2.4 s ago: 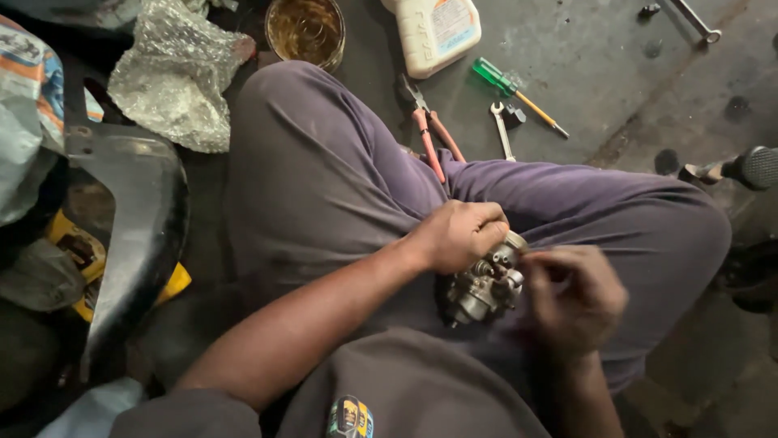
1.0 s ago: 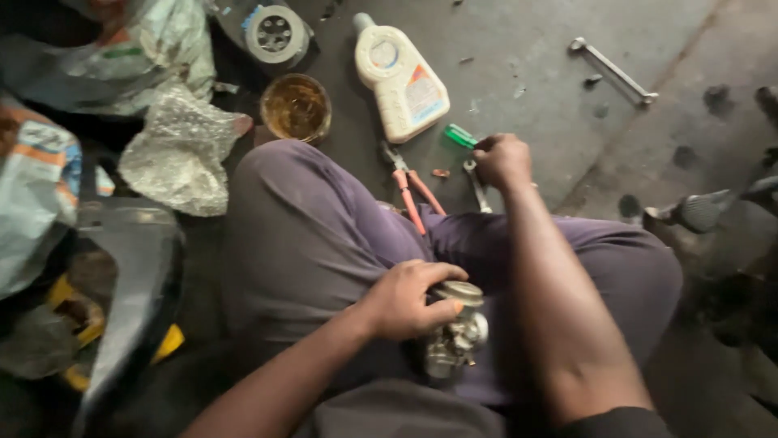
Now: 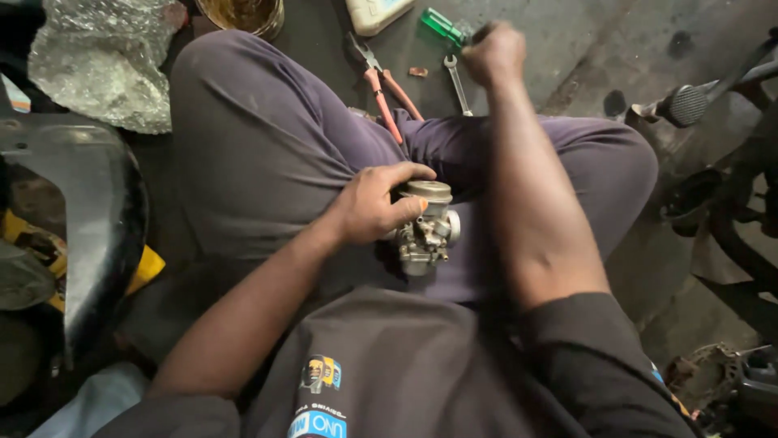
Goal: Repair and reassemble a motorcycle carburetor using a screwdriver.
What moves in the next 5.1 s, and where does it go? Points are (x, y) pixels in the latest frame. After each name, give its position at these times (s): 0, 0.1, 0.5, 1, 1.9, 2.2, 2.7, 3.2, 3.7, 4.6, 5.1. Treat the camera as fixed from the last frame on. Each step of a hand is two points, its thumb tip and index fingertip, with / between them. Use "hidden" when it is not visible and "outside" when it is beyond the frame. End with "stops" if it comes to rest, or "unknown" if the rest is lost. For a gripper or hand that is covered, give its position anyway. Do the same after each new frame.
black plastic sensor with connector: (481, 34) (486, 11) (498, 117) (469, 168) (458, 170) (456, 170) (447, 169) (453, 168) (454, 169) (484, 176) (485, 205)
left hand: (422, 206)/(430, 176) (425, 204)/(432, 175) (436, 198)/(439, 178) (438, 197)/(441, 167) (422, 147)/(438, 166) (428, 162)/(436, 174) (425, 158)/(435, 167) (426, 162)/(435, 167) (425, 164)/(433, 169) (415, 151)/(421, 159) (421, 148)/(427, 157)
right hand: (472, 49)/(478, 39) (475, 27)/(479, 17) (505, 132)/(496, 97) (483, 173)/(460, 145) (438, 178)/(439, 157) (439, 177)/(439, 156) (433, 177)/(438, 129) (434, 176)/(435, 149) (440, 182)/(446, 154) (480, 184)/(474, 156) (500, 212)/(487, 187)

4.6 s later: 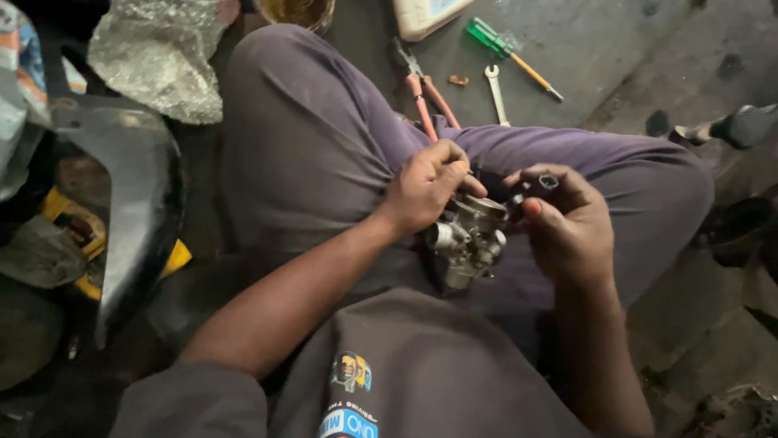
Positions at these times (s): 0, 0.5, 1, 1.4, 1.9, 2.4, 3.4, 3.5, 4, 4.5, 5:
black plastic sensor with connector: (532, 195) (531, 223) (515, 231) (499, 237) (526, 226) (524, 224) (474, 250) (474, 250) (480, 249) stops
right hand: (533, 203)/(527, 173) (550, 232)/(537, 206) (530, 243)/(518, 209) (514, 254)/(504, 218) (547, 238)/(518, 207) (549, 235)/(519, 205) (463, 259)/(473, 231) (467, 257)/(474, 228) (472, 257)/(480, 237) (475, 255)/(479, 235) (469, 258)/(484, 234)

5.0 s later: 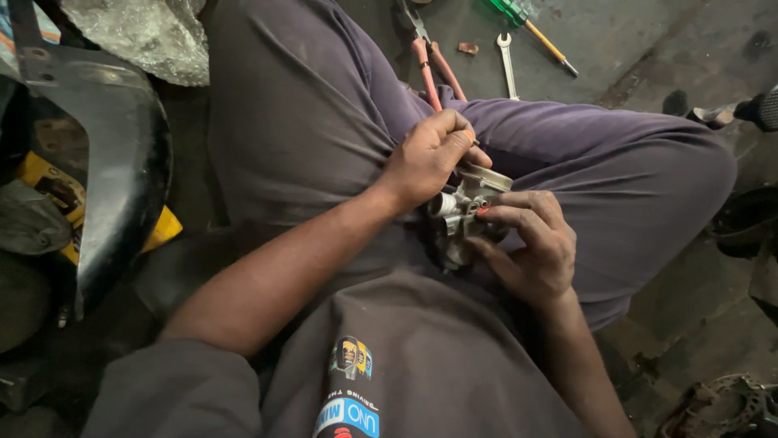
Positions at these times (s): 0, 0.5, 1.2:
silver metal carburetor: (467, 215) (467, 217) (479, 230)
left hand: (469, 132)/(473, 141) (470, 132)/(474, 143) (480, 150)/(483, 155)
right hand: (470, 236)/(488, 211) (467, 235)/(488, 214) (520, 141)/(527, 124)

